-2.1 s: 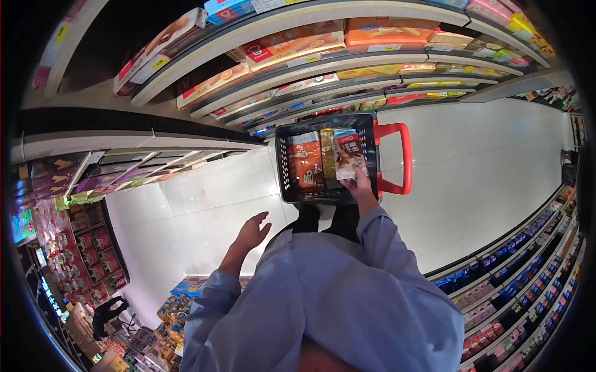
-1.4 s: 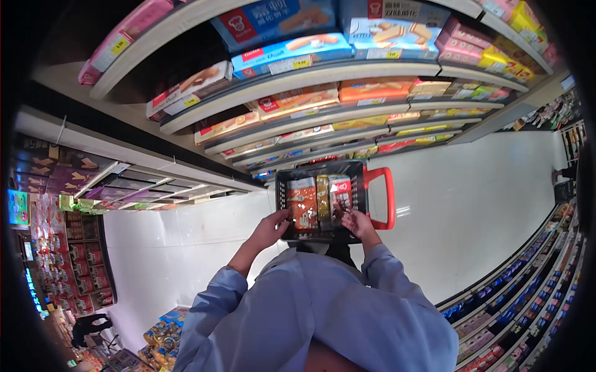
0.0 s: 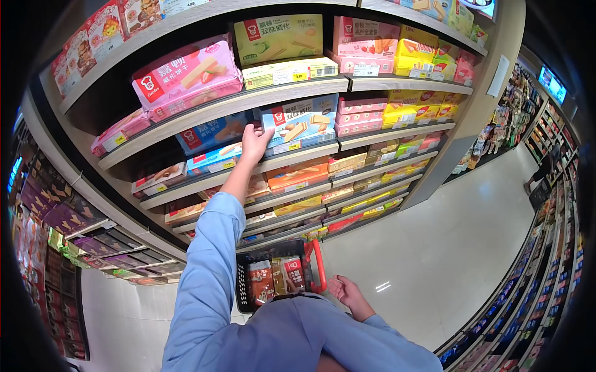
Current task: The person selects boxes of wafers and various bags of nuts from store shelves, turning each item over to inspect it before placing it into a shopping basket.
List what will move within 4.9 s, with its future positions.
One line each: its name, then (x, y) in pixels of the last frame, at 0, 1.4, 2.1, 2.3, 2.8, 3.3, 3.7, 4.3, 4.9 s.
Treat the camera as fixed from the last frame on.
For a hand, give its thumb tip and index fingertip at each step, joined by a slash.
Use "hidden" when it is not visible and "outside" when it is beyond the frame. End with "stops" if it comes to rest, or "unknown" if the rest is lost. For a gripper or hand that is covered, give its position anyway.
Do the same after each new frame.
light blue wafer box: (300, 121) (199, 247) (238, 253) (240, 253) (259, 292) (278, 278) (291, 272) stops
left hand: (272, 130)/(263, 126) (186, 264)/(179, 249) (193, 253)/(200, 246) (199, 254)/(207, 250) (244, 296)/(249, 295) (271, 284)/(270, 281) (285, 287)/(283, 282) (290, 292)/(292, 292) (242, 316)/(243, 312)
right hand: (340, 277)/(335, 277) (222, 265)/(233, 236) (272, 241)/(266, 236) (272, 239)/(266, 239) (271, 295)/(268, 295) (290, 289)/(291, 289) (298, 283)/(302, 281) (286, 276)/(283, 278) (284, 280)/(283, 280)

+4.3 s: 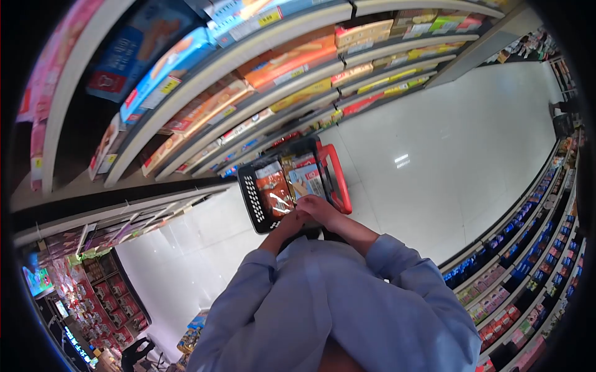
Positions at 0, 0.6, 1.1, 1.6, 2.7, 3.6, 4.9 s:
light blue wafer box: outside outside outside outside (265, 213) (260, 186) (295, 184)
left hand: (307, 218)/(310, 215) (259, 246)/(259, 240) (212, 104)/(200, 77) outside/(198, 9) (206, 244)/(205, 215) (320, 241)/(287, 203) (295, 197)/(290, 188)
right hand: (299, 204)/(295, 203) (296, 215)/(295, 212) (315, 198)/(310, 198) (392, 185)/(387, 185) (339, 198)/(323, 165) (293, 210)/(291, 169) (299, 206)/(301, 201)

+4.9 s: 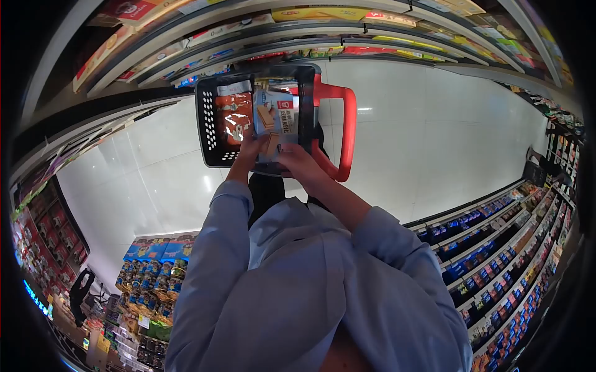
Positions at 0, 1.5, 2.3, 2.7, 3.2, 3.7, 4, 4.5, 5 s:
black shopping basket with red handle: (259, 117) (259, 117) (259, 120) (261, 127) (275, 127) (303, 132) (327, 130) (368, 116) (383, 115)
light blue wafer box: (277, 121) (298, 137) stops
left hand: (268, 135)/(263, 121) (339, 127)/(340, 103) (343, 164)/(340, 154) (364, 178)/(356, 166) (371, 182)/(369, 169) (419, 174)/(406, 160) (433, 158)/(425, 149) (456, 151)/(445, 145) (421, 139)/(415, 129)
right hand: (279, 156)/(280, 148) (473, 110)/(460, 100) (338, 148)/(333, 142) (345, 144)/(342, 142) (364, 157)/(365, 151) (398, 155)/(393, 151) (408, 131)/(402, 124) (446, 128)/(440, 119) (462, 132)/(462, 124)

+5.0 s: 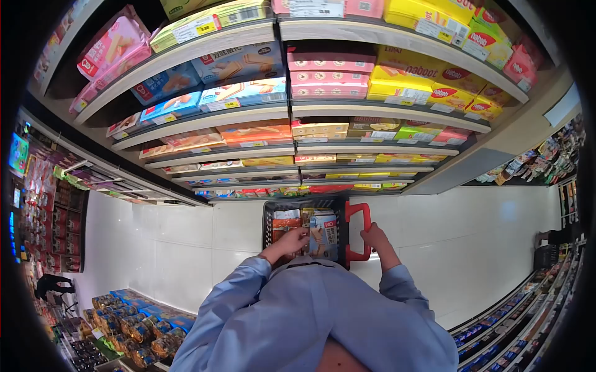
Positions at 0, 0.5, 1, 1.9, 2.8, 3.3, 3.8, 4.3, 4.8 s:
orange wafer box: (255, 128) (255, 128) (253, 131) (252, 146) (341, 222) (375, 226) (375, 211) (370, 222) (364, 220)
left hand: (308, 238)/(308, 232) (245, 181)/(246, 175) (224, 162)/(217, 152) (221, 152)/(215, 140) (300, 217)/(302, 201) (342, 223)/(340, 207) (373, 255)/(387, 231) (334, 210)/(318, 190) (326, 221)/(324, 218)
right hand: (364, 233)/(370, 227) (298, 136)/(300, 137) (284, 124)/(287, 120) (282, 144)/(288, 128) (386, 221)/(392, 205) (418, 223)/(419, 208) (396, 230)/(384, 218) (414, 233)/(399, 221) (400, 220)/(387, 218)

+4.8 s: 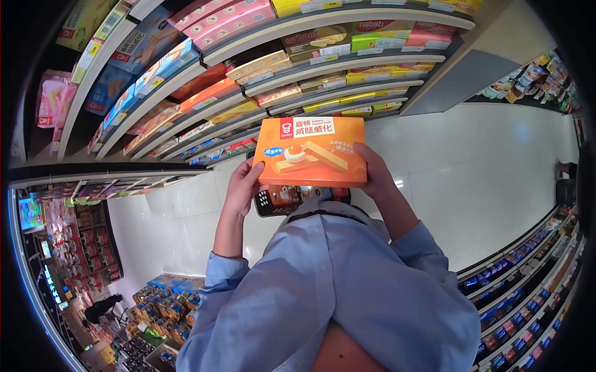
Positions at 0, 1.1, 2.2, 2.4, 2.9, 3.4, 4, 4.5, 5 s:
orange wafer box: (310, 152) (286, 199) (286, 185) (279, 180) stops
orange and cream wafer pack: (151, 118) (151, 118) (151, 118) (151, 118) (151, 118) (151, 118) (151, 118) (160, 118) (164, 117)
left hand: (261, 163)/(265, 159) (263, 196)/(270, 198) (267, 191)/(267, 190) (254, 174)/(256, 172) (172, 94)/(172, 94) (172, 87)/(170, 84) (162, 106)/(162, 104) (133, 132)/(126, 133) (135, 131)/(133, 134)
right hand: (358, 144)/(344, 143) (293, 189)/(297, 188) (284, 194)/(289, 193) (271, 172)/(274, 171) (226, 71)/(231, 67) (209, 68)/(213, 72) (206, 74)/(211, 73) (178, 113)/(178, 101) (168, 113)/(173, 109)

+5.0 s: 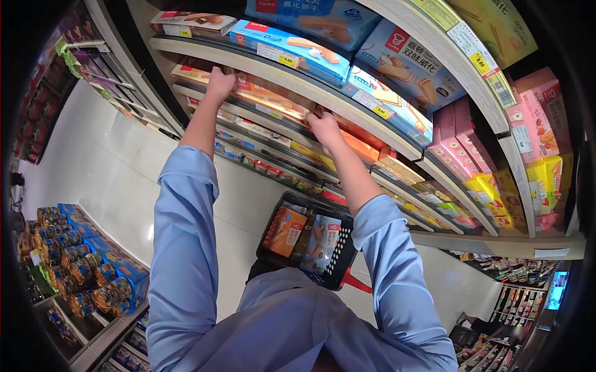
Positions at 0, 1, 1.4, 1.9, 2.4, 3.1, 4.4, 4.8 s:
orange and cream wafer pack: (270, 96) (308, 231) (368, 267) (393, 305) (406, 315) (393, 309) (292, 226) (295, 224)
left hand: (234, 74)/(224, 71) (274, 224)/(267, 211) (340, 263)/(341, 246) (383, 315)/(382, 298) (404, 335)/(403, 316) (385, 323)/(377, 306) (282, 238)/(280, 234) (283, 244)/(283, 242)
right hand: (306, 115)/(307, 113) (348, 234)/(356, 225) (419, 288)/(419, 267) (427, 318)/(426, 301) (431, 316)/(433, 302) (420, 310)/(409, 307) (294, 247)/(296, 239) (298, 244)/(297, 243)

